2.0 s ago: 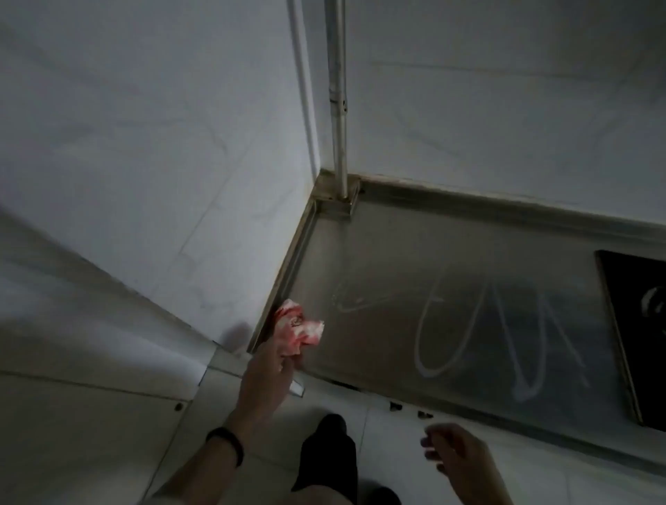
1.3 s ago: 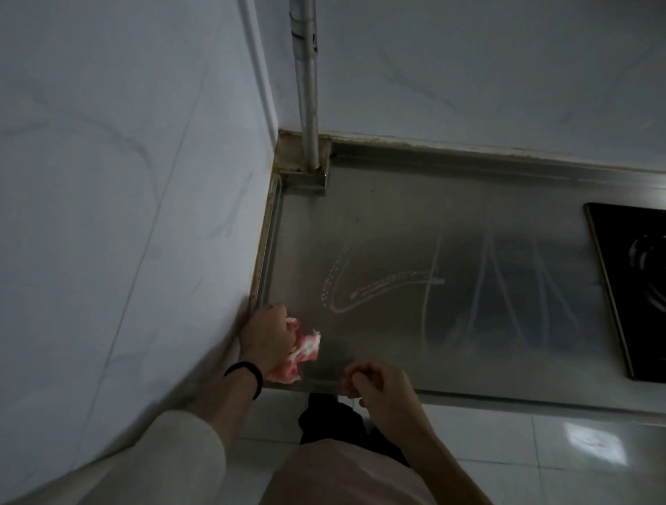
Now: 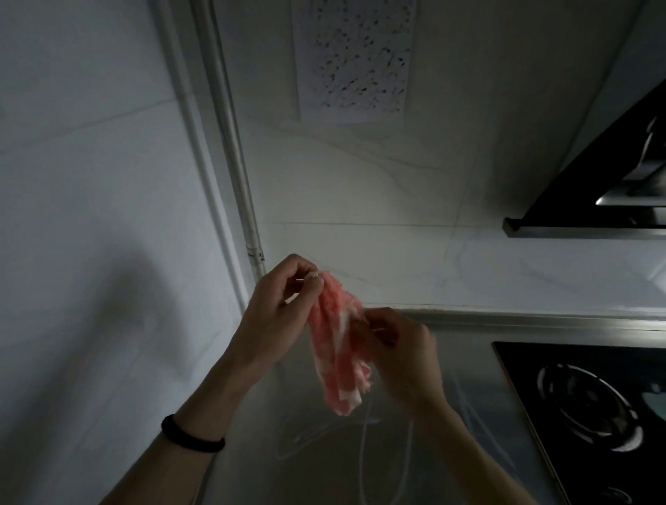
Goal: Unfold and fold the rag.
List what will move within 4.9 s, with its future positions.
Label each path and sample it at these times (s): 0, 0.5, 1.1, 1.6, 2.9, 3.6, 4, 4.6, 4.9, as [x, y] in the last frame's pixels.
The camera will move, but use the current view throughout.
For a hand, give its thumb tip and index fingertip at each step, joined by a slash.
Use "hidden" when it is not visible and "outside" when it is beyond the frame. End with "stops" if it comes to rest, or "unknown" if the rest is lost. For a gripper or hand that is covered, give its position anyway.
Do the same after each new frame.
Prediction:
pink and white checkered rag: [339, 342] [353, 327] [353, 320] [334, 312] [330, 304] [320, 320] [327, 300] [345, 278] [357, 286]
left hand: [319, 276]/[320, 291] [315, 281]/[311, 288] [294, 309]/[307, 307] [331, 256]/[344, 266] [299, 264]/[312, 263] [342, 277]/[342, 280] [333, 260]/[336, 261] [285, 246]/[292, 246] [299, 257]/[293, 267]
right hand: [357, 327]/[352, 320] [396, 303]/[392, 309] [430, 266]/[412, 263] [353, 272]/[353, 271] [368, 268]/[374, 271] [373, 263]/[370, 257] [348, 344]/[346, 324] [407, 273]/[406, 277] [416, 261]/[411, 263]

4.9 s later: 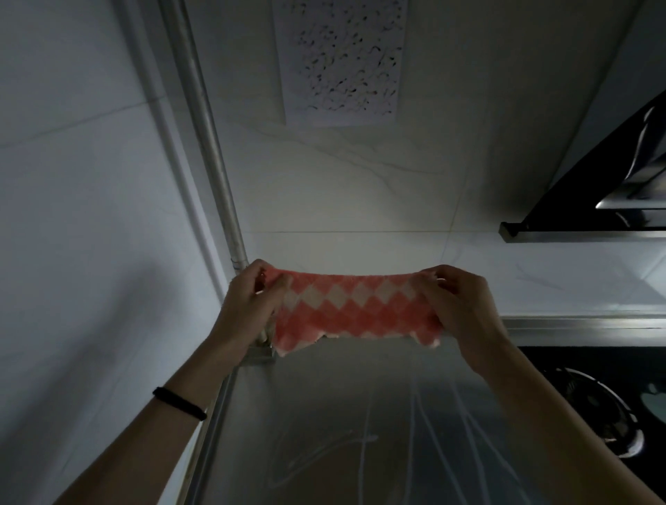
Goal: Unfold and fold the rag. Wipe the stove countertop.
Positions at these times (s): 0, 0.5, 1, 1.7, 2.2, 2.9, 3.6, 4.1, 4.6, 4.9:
pink and white checkered rag: [354, 307] [353, 320] [326, 338] [274, 504] [271, 494] [279, 461] [314, 460] [320, 353] outside outside
left hand: [288, 276]/[282, 288] [346, 263]/[348, 276] [323, 301]/[323, 301] [250, 488]/[253, 472] [228, 483]/[237, 466] [245, 442]/[243, 418] [280, 424]/[278, 396] stops
right hand: [417, 278]/[411, 280] [359, 260]/[344, 268] [353, 308]/[331, 331] [298, 483]/[298, 476] outside/[251, 480] [257, 476]/[262, 443] [299, 471]/[304, 446] [309, 358]/[316, 340] outside/[303, 485] outside/[418, 503]

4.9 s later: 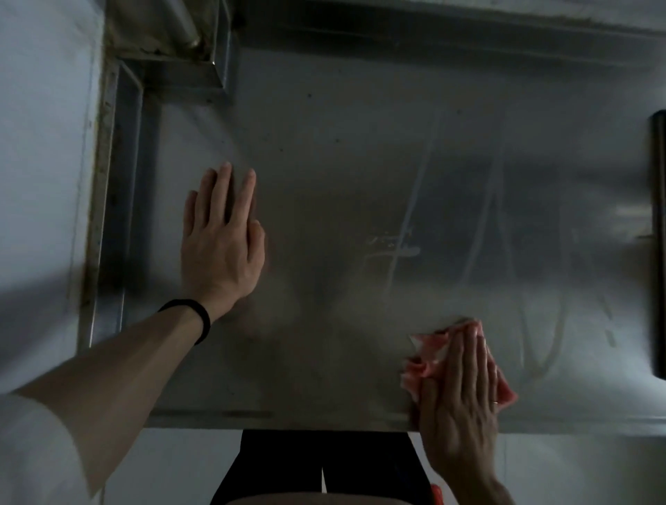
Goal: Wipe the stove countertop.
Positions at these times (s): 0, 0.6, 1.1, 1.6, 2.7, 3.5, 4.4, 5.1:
pink and white checkered rag: [456, 367] [374, 300] [394, 85] [405, 206] [498, 164] [535, 330] [632, 369] [489, 350]
left hand: [253, 220]/[244, 171] [317, 197]/[317, 149] [317, 199]/[315, 150] [315, 198]/[312, 150] [318, 193]/[315, 148] [318, 196]/[316, 146] [431, 215]/[435, 167] [427, 216]/[432, 166]
right hand: [433, 374]/[464, 336] [349, 316]/[360, 271] [371, 94]/[386, 53] [382, 236]/[387, 177] [474, 175]/[493, 135] [513, 324]/[557, 300] [611, 358]/[653, 343] [463, 357]/[489, 316]

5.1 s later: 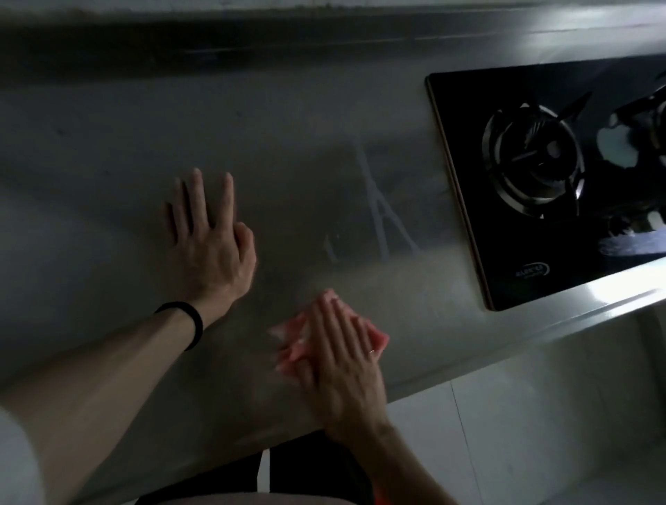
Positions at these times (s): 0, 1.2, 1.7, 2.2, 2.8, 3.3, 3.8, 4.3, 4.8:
pink and white checkered rag: [327, 338] [331, 198] [365, 83] [397, 236] [394, 91] [448, 288] [306, 123] [416, 152] [333, 331]
right hand: [303, 354]/[322, 305] [315, 220]/[308, 175] [345, 94]/[351, 52] [374, 253]/[383, 211] [378, 98]/[395, 64] [425, 301]/[439, 259] [280, 130]/[301, 91] [402, 161]/[421, 124] [309, 353]/[321, 301]

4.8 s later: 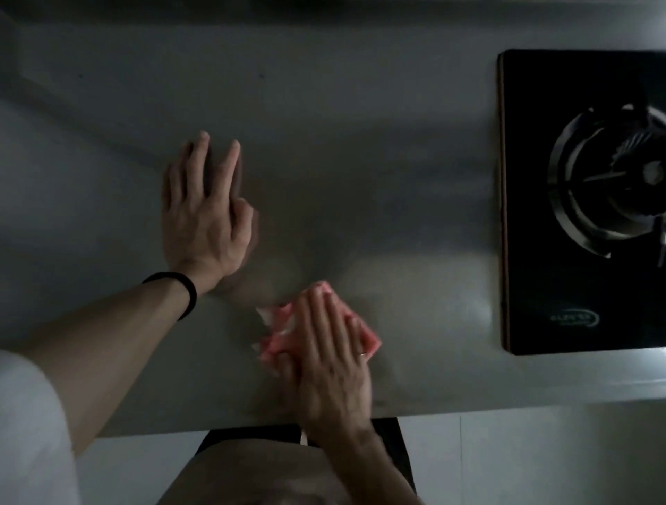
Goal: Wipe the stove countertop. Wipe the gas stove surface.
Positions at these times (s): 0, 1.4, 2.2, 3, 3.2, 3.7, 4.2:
pink and white checkered rag: [316, 333] [597, 369] outside [525, 186] [531, 226] outside outside
left hand: [238, 202]/[226, 141] [471, 202]/[472, 149] [472, 196]/[474, 143] [481, 191]/[472, 143] [471, 198]/[471, 142] stops
right hand: [287, 349]/[311, 299] [588, 365]/[640, 368] outside/[662, 270] [503, 208]/[513, 163] [505, 251]/[535, 206] [659, 263]/outside outside

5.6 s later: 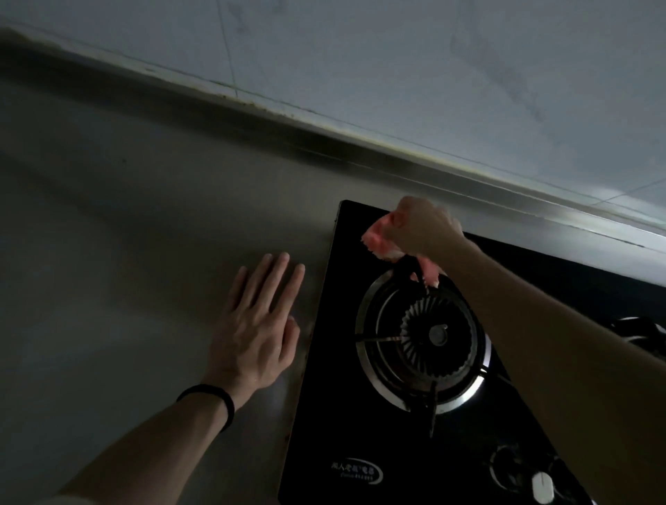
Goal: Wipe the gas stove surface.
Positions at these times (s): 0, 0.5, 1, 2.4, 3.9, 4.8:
pink and white checkered rag: [398, 246] [355, 274] [341, 393] outside outside outside
left hand: [286, 315]/[294, 265] [287, 315]/[293, 266] [286, 316]/[294, 266] [359, 409]/[352, 360] [358, 415]/[352, 364] outside/[492, 453]
right hand: [385, 224]/[394, 224] [342, 280]/[340, 259] [318, 401]/[316, 362] outside/[456, 501] outside outside

